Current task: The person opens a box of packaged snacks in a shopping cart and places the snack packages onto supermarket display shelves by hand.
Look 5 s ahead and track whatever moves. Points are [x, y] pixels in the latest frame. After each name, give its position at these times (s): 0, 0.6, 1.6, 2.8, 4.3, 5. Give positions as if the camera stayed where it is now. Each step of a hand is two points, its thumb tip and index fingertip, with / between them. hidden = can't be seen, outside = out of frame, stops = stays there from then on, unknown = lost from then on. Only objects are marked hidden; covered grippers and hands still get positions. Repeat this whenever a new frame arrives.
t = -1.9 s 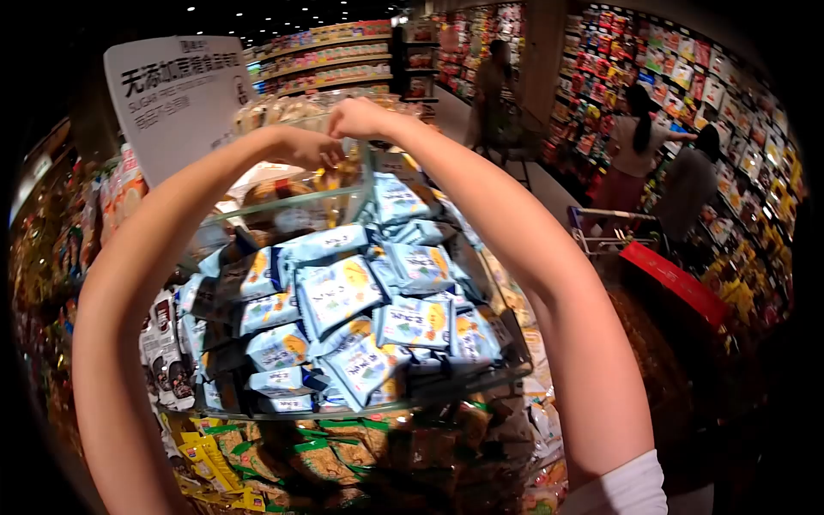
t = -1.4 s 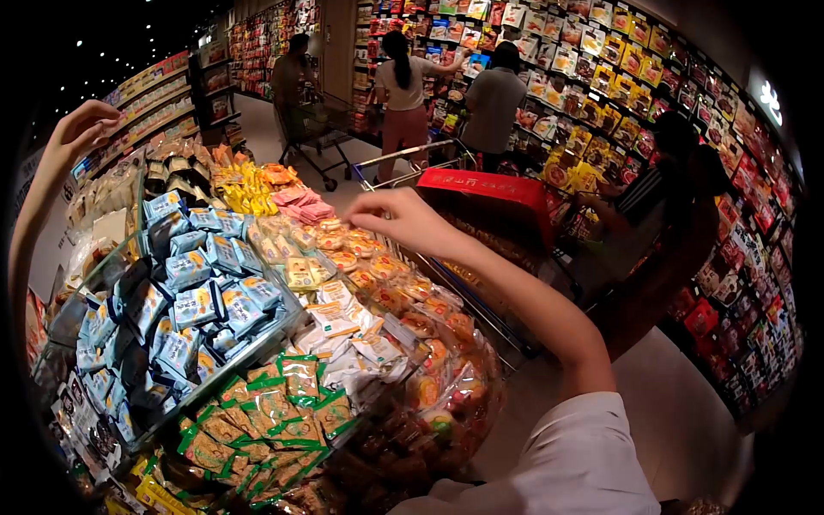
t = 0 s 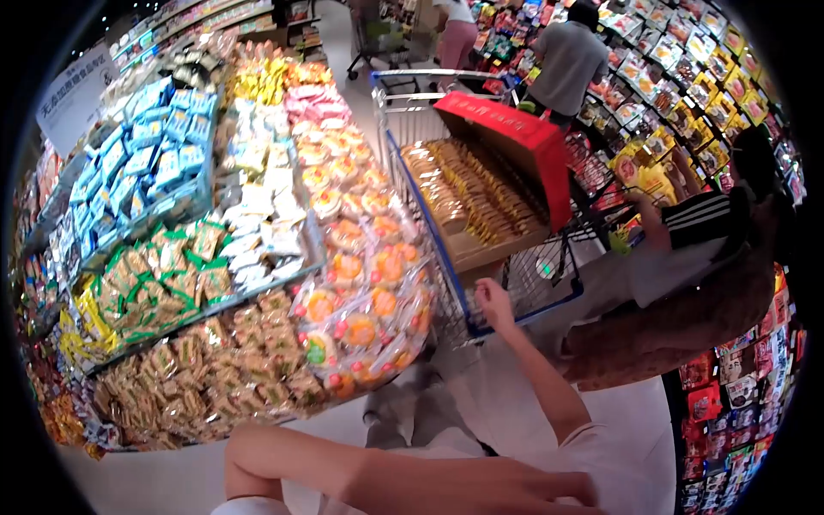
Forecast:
blue-trimmed wire shopping cart: [476, 219] [468, 186] stops
cardboard snack box with red lid: [489, 180] [486, 158] stops
stack of yellow-edged pancake packets: [457, 245] [457, 245] [446, 199] [322, 355] [114, 330] [92, 298]
left hand: outside [475, 247]/[476, 237] [464, 238]/[462, 235] [276, 377]/[289, 347] [83, 344]/[108, 314] [78, 304]/[88, 279]
right hand: [477, 291]/[479, 282] [452, 222]/[446, 189] [460, 208]/[450, 174] [339, 313]/[299, 310] [82, 329]/[82, 296] [73, 293]/[65, 278]

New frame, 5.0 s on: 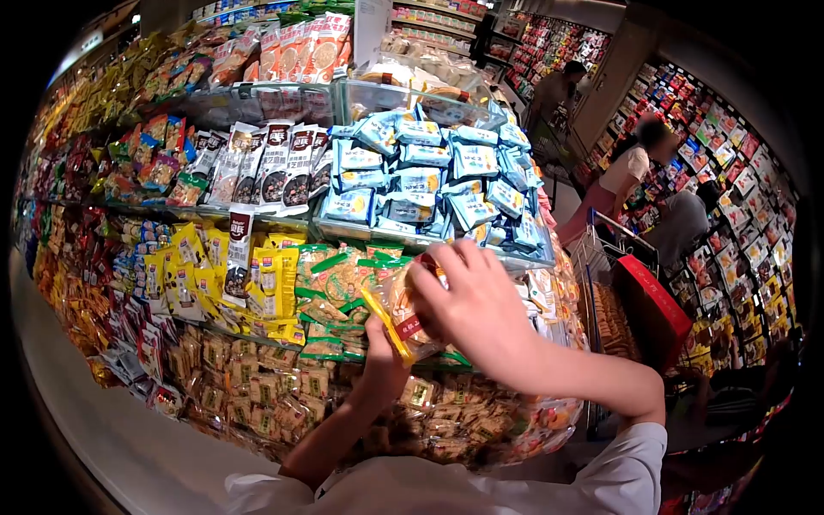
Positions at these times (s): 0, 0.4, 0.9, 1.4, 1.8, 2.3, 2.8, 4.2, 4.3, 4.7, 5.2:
stack of yellow-edged pancake packets: [406, 309] [423, 229] [440, 225] [387, 225] [390, 214] [394, 221] [400, 232] [429, 233] [429, 232] [418, 243] [418, 246]
yellow-edged round pancake packet: hidden hidden hidden [471, 220] [541, 102] [468, 101] [468, 92] [508, 83] [508, 83] hidden hidden
yellow-edged round pancake packet: hidden hidden hidden hidden hidden hidden hidden [518, 38] [511, 45] [486, 88] [470, 99]
left hand: [384, 307]/[417, 283] [409, 286]/[409, 254] [414, 262]/[379, 240] [369, 248]/[330, 239] [348, 237]/[340, 219] [361, 229]/[339, 215] [377, 249]/[357, 238] [402, 230]/[417, 228] [403, 225]/[418, 226] [388, 235]/[400, 244] [388, 242]/[396, 253]
right hand: [434, 307]/[430, 275] [361, 302]/[398, 225] [426, 268]/[456, 212] [506, 197]/[502, 188] [574, 97]/[571, 97] [479, 82]/[482, 76] [470, 95]/[474, 84] [542, 53]/[538, 33] [531, 56]/[525, 35] [501, 69]/[494, 63] [482, 86]/[472, 83]

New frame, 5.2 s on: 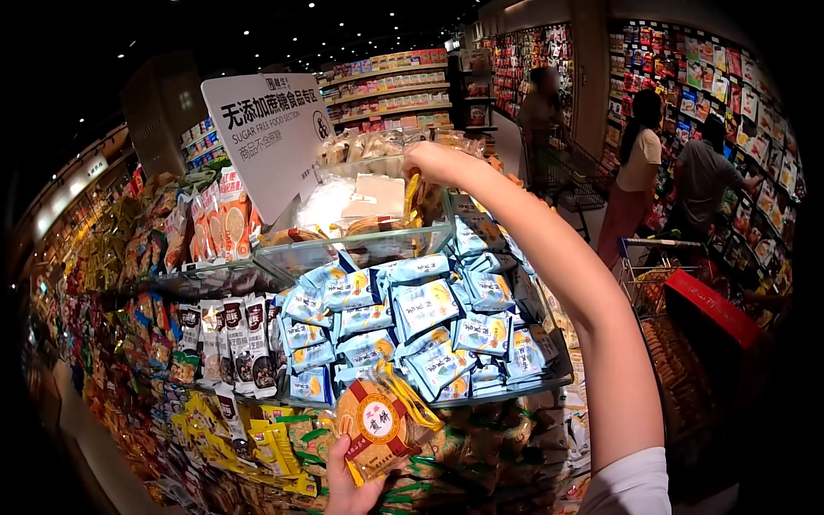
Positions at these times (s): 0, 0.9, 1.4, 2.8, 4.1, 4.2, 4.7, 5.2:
stack of yellow-edged pancake packets: [382, 420] [377, 428] [374, 426] [379, 427] [377, 430] [370, 436] [278, 157] [293, 223]
yellow-edged round pancake packet: [418, 197] [421, 206] [427, 210] [439, 201] [405, 199] [405, 199] [405, 199] hidden
left hand: [339, 433]/[365, 426] [330, 440]/[359, 417] [321, 433]/[350, 417] [338, 441]/[359, 417] [353, 450]/[326, 405] [357, 456]/[322, 402] [247, 291]/[244, 274] [267, 314]/[270, 304]
right hand: [427, 173]/[413, 175] [419, 208]/[402, 186] [410, 220]/[414, 206] [404, 204]/[407, 202] [376, 400]/[351, 332] [385, 457]/[349, 387] [305, 177]/[281, 116] [293, 230]/[304, 208]

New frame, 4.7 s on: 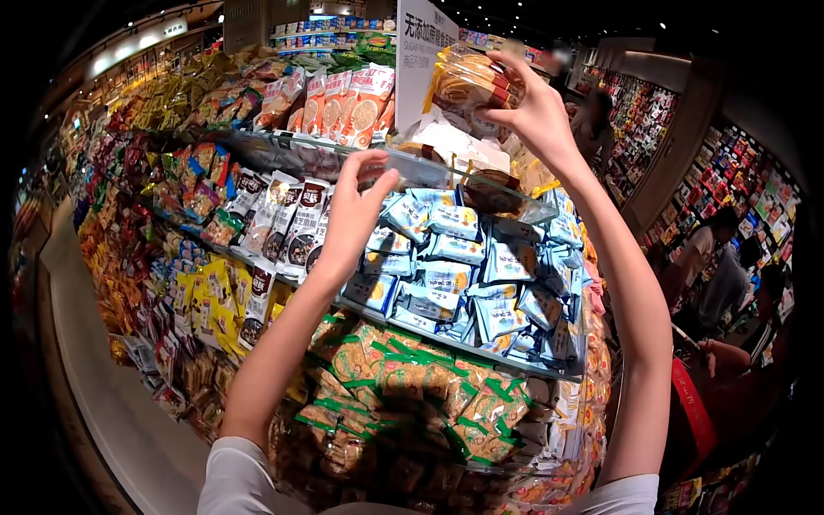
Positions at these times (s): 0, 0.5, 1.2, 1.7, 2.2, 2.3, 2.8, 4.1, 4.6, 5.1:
blue-trimmed wire shopping cart: [682, 399] [682, 399] [682, 399] outside outside outside outside outside outside outside
cardboard snack box with red lid: [691, 412] [691, 412] [691, 412] [652, 503] outside outside outside outside [624, 514] outside
stack of yellow-edged pancake packets: [474, 84] [423, 141] hidden hidden hidden hidden hidden hidden hidden hidden
left hand: [393, 173]/[389, 158] [384, 204]/[388, 198] [502, 411]/[515, 391] outside outside outside outside outside outside unknown
right hand: [487, 112]/[495, 57] [427, 147]/[434, 134] [641, 480]/[643, 476] outside outside outside outside outside outside outside

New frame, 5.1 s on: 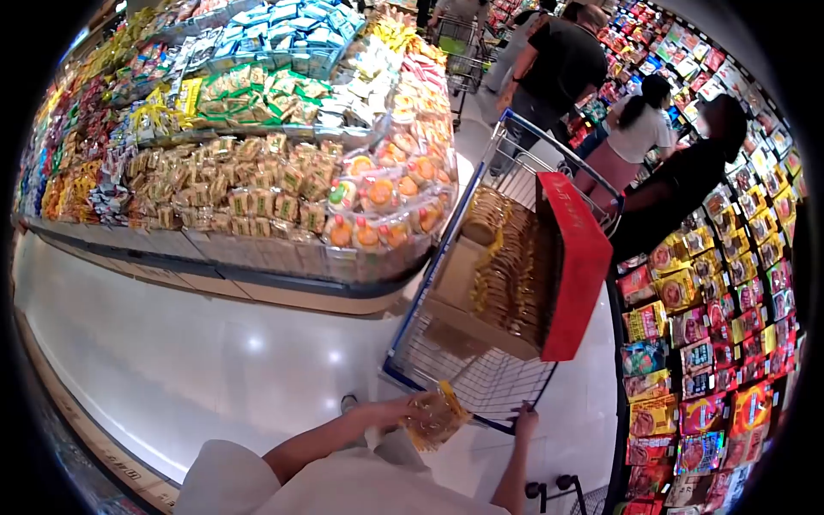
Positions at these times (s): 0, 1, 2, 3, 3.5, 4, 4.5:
blue-trimmed wire shopping cart: [502, 283] [448, 317] [315, 387] [155, 380] [120, 345] [110, 317] [108, 276]
cardboard snack box with red lid: [528, 264] [466, 304] [275, 376] [116, 376] [88, 340] [84, 306] [81, 272]
stack of yellow-edged pancake packets: [435, 416] [322, 438] outside [207, 496] [140, 462] [115, 438] [83, 346]
left hand: [428, 420]/[440, 401] [320, 438]/[326, 412] outside outside/[208, 486] [156, 464]/[168, 498] [130, 448]/[137, 468] [92, 366]/[94, 368]
right hand: [525, 404]/[521, 401] [549, 364]/[568, 355] [499, 425]/[498, 404] [186, 352]/[186, 338] [160, 346]/[157, 315] [149, 309]/[154, 286] [129, 271]/[135, 256]

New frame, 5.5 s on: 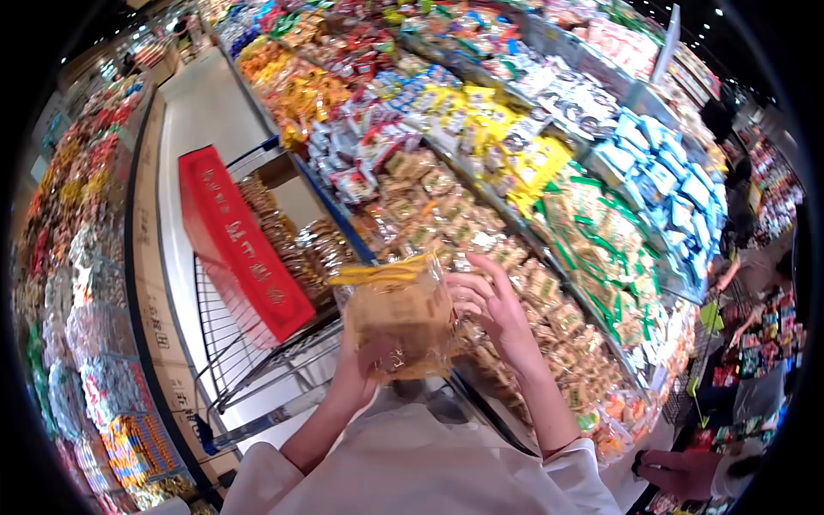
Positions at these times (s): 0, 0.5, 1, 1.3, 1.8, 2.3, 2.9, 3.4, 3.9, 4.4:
stack of yellow-edged pancake packets: [395, 318] [586, 320] [608, 248] [599, 239] [571, 222] [588, 226] [584, 240] [574, 238] [595, 235] [641, 233]
left hand: [389, 344]/[369, 300] [578, 311]/[619, 331] [582, 267]/[616, 313] [608, 292]/[578, 236] [578, 252]/[563, 226] [549, 249]/[547, 232] [532, 257]/[547, 250] [541, 271]/[542, 257] [583, 268]/[570, 241] [641, 265]/[630, 230]
right hand: [491, 293]/[469, 260] [640, 325]/[605, 245] [644, 253]/[601, 234] [634, 237]/[597, 224] [583, 245]/[602, 198] [666, 216]/[626, 201] [647, 229]/[638, 220] [631, 233]/[633, 237] [637, 252]/[641, 250] [666, 257]/[643, 237]

